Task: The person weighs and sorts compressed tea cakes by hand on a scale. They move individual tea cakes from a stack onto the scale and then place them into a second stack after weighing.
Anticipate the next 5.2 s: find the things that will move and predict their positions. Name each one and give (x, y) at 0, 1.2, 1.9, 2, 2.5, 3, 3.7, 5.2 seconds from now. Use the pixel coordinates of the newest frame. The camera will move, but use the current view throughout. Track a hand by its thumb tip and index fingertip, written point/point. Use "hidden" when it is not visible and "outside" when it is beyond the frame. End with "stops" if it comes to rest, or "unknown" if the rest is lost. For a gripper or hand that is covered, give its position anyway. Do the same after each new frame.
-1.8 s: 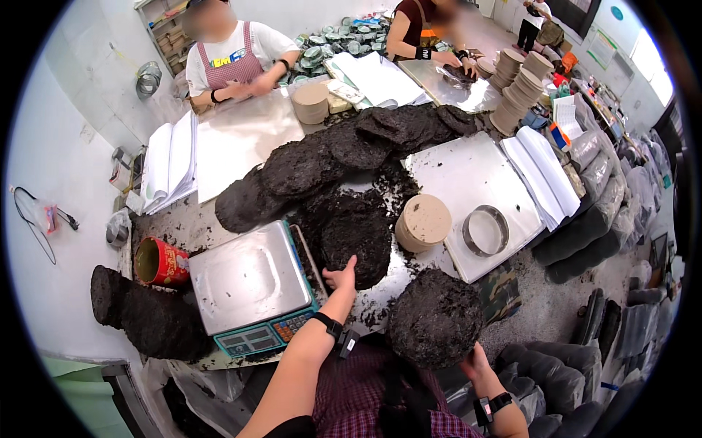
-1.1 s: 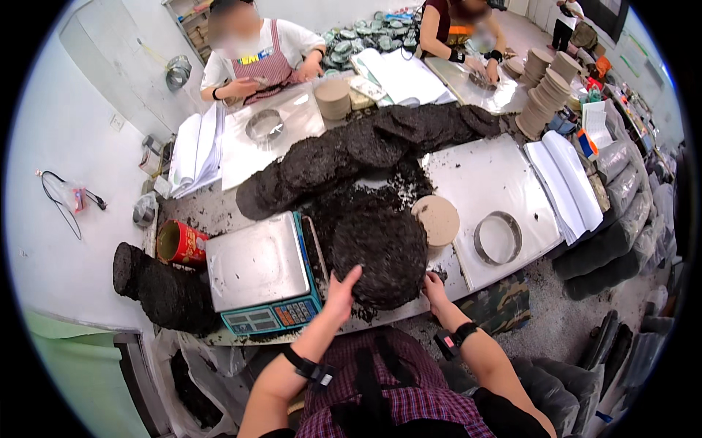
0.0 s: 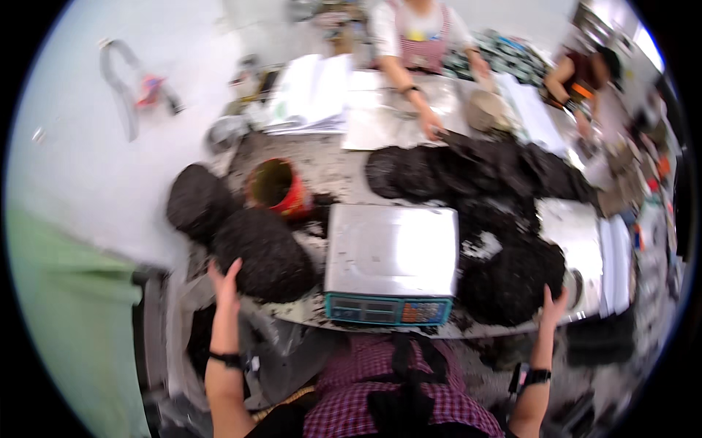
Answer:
ragged dark tea cake: (524, 278) (397, 218) (425, 238) (403, 255) (528, 258) (523, 276) stops
round dark tea cake: (257, 252) hidden (419, 249) (419, 249) (419, 249) (419, 249) (419, 260) (397, 245)
broken tea cake piece: hidden hidden hidden hidden hidden hidden (461, 280) (476, 245)
left hand: (237, 262)/(218, 257) (365, 241)/(363, 225) (401, 279)/(414, 264) (400, 281)/(413, 264) (411, 279)/(415, 259) (406, 261)/(411, 237) (407, 268)/(408, 246) (392, 301)/(396, 276)
right hand: (546, 287)/(558, 283) (424, 274)/(457, 224) (438, 268)/(437, 263) (430, 281)/(421, 268) (538, 276)/(539, 270) (436, 261)/(447, 253) (467, 283)/(463, 280) (483, 258)/(479, 258)

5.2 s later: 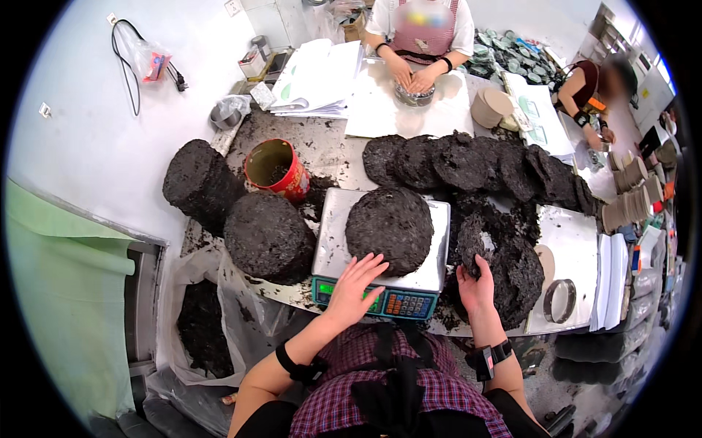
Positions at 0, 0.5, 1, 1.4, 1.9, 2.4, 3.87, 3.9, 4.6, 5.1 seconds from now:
round dark tea cake: (389, 231) (389, 231) (389, 231) (389, 231) (389, 231) (389, 231) (447, 224) (473, 198) (460, 164) (460, 164)
round dark tea cake: (265, 234) (265, 234) (265, 234) (265, 234) (265, 234) (265, 234) (265, 234) (265, 234) (265, 225) (303, 207)
broken tea cake piece: (474, 243) (445, 228) (417, 224) (416, 222) (398, 230) (379, 239) (394, 229) (392, 224) (418, 264) (448, 253)
left hand: (381, 289)/(387, 264) (250, 240)/(232, 230) (247, 244)/(227, 236) (247, 245)/(226, 236) (338, 259)/(328, 230) (381, 252)/(383, 250) (390, 240)/(392, 234) (391, 237)/(394, 232) (291, 266)/(273, 234) (280, 255)/(291, 225)
right hand: (479, 258)/(475, 257) (455, 245)/(453, 238) (434, 248)/(451, 233) (419, 257)/(429, 230) (408, 271)/(399, 254) (518, 295)/(539, 289) (483, 226)/(485, 220) (496, 215)/(498, 209) (432, 271)/(434, 268) (456, 263)/(453, 255)

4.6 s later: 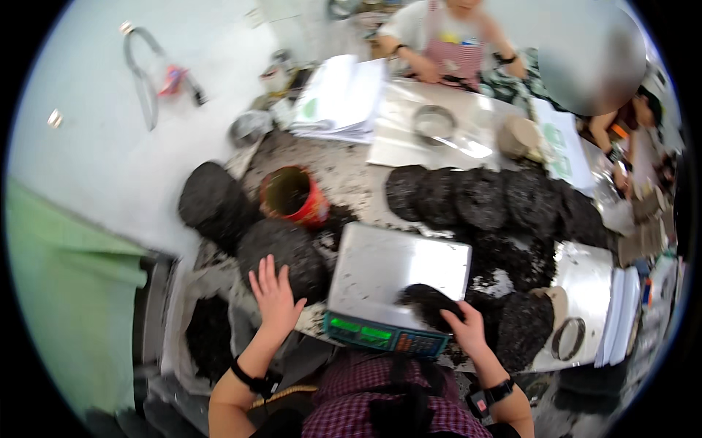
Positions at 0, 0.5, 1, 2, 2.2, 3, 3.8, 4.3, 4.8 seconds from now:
round dark tea cake: (279, 258) (318, 244) (440, 197) (440, 197) (440, 197) (440, 197) hidden hidden hidden
round dark tea cake: hidden (271, 256) (271, 256) (319, 272) (401, 274) (413, 272) (420, 188) stops
round dark tea cake: hidden hidden hidden (274, 258) (274, 258) (274, 258) (274, 258) (274, 259) (393, 290)
broken tea cake piece: (430, 303) (461, 295) (493, 295) hidden hidden hidden hidden hidden hidden
broken tea cake piece: hidden hidden hidden hidden (456, 252) (431, 268) hidden hidden hidden
left hand: (302, 301)/(286, 270) (293, 296)/(304, 271) (261, 271)/(232, 260) (287, 279)/(278, 267) (336, 289)/(318, 267) (261, 269)/(239, 260) (260, 277)/(232, 271) (237, 262)/(221, 255) (356, 283)/(348, 268)
right hand: (443, 313)/(445, 310) (468, 307)/(466, 298) (505, 295)/(509, 291) (441, 206)/(446, 202) (464, 257)/(469, 250) (444, 283)/(470, 267) (441, 211)/(448, 209) (531, 333)/(539, 328) (535, 333)/(550, 333)

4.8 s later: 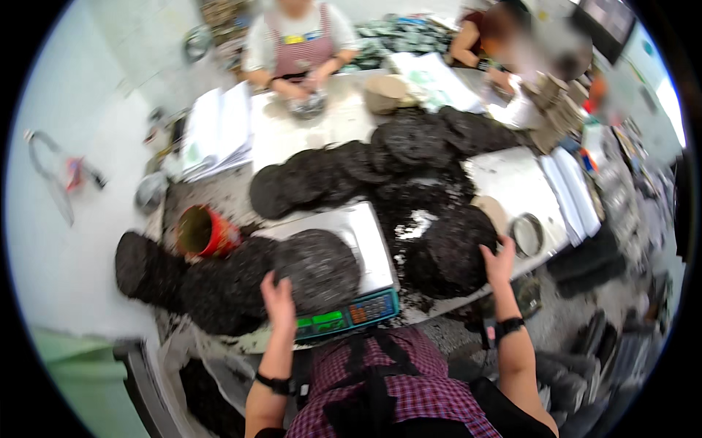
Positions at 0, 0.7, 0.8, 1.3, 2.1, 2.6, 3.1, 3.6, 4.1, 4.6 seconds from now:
round dark tea cake: (316, 270) (335, 255) (335, 255) (335, 255) (335, 255) (335, 255) (380, 227) (354, 156) stops
round dark tea cake: (236, 279) (252, 253) (246, 263) (217, 296) (217, 296) (217, 296) (217, 296) (217, 296) (215, 295) (275, 265)
ragged dark tea cake: (458, 247) (469, 252) (471, 246) (325, 249) (353, 239) (320, 230) (327, 263) (333, 259) (379, 254) (398, 236)
left hand: (285, 281)/(273, 272) (235, 295)/(231, 277) (219, 294)/(212, 280) (257, 268)/(240, 242) (350, 288)/(353, 268) (315, 249)/(320, 241) (318, 274)/(324, 269) (324, 268)/(327, 265) (248, 320)/(234, 304) (245, 283)/(228, 276)
right hand: (484, 246)/(499, 239) (514, 237)/(525, 225) (499, 228)/(510, 213) (350, 227)/(346, 221) (381, 245)/(377, 238) (352, 236)/(353, 223) (408, 240)/(409, 236) (340, 230)/(336, 223) (402, 239)/(400, 235) (429, 224)/(424, 219)

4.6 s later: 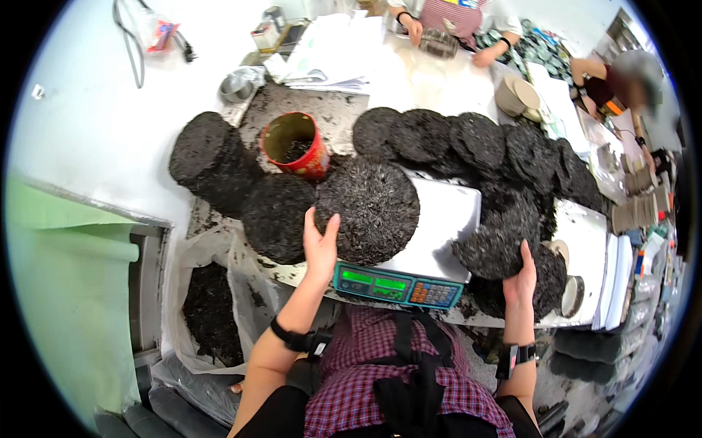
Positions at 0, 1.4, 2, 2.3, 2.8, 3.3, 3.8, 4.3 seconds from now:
round dark tea cake: (367, 210) (434, 237) (489, 149) stops
round dark tea cake: (278, 217) (278, 217) (288, 213) (283, 191) (487, 148) stops
ragged dark tea cake: (496, 241) (477, 251) (503, 174) (508, 202) (429, 235) (434, 238) (449, 220) hidden
left hand: (335, 217)/(316, 201) (438, 246)/(444, 221) (305, 257)/(303, 234) (276, 206)/(266, 190) (333, 233)/(317, 211) (379, 253)/(375, 223) (417, 259)/(440, 242) (414, 258)/(433, 243)
right hand: (525, 244)/(519, 237) (489, 250)/(481, 246) (519, 174)/(513, 173) (522, 203)/(512, 198) (442, 236)/(458, 225) (460, 227)/(465, 227) (445, 227)/(454, 221) (514, 225)/(506, 236)

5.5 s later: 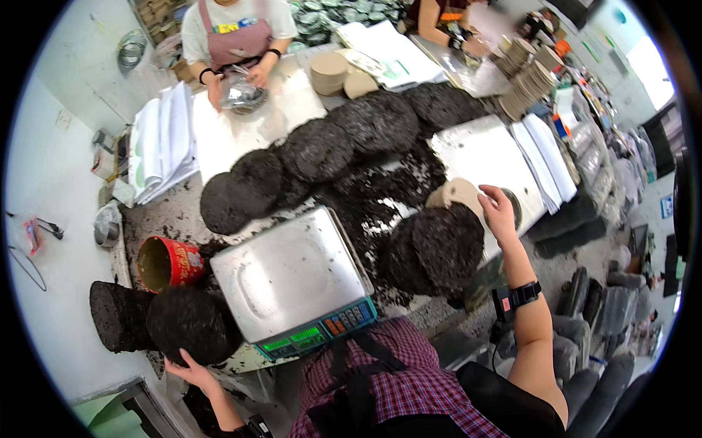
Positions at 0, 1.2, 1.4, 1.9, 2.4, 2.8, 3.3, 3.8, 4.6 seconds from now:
round dark tea cake: (186, 325) (260, 302) (278, 295) (278, 295) (278, 295) (303, 274) (280, 160) stops
ragged dark tea cake: (448, 245) (301, 263) (299, 262) (298, 273) (434, 233) (434, 233) (434, 233) (432, 238) (287, 267)
left hand: (182, 348)/(167, 350) (262, 300)/(239, 284) (286, 296)/(266, 277) (283, 292)/(264, 272) (247, 323)/(223, 307) (282, 308)/(268, 290) (202, 353)/(190, 361) (179, 356)/(172, 362) (262, 301)/(246, 280)
right hand: (479, 197)/(480, 189) (316, 262)/(314, 254) (313, 272)/(313, 267) (321, 296)/(317, 282) (468, 242)/(487, 228) (347, 266)/(349, 255) (323, 176)/(326, 175) (446, 218)/(463, 194) (305, 258)/(306, 238)

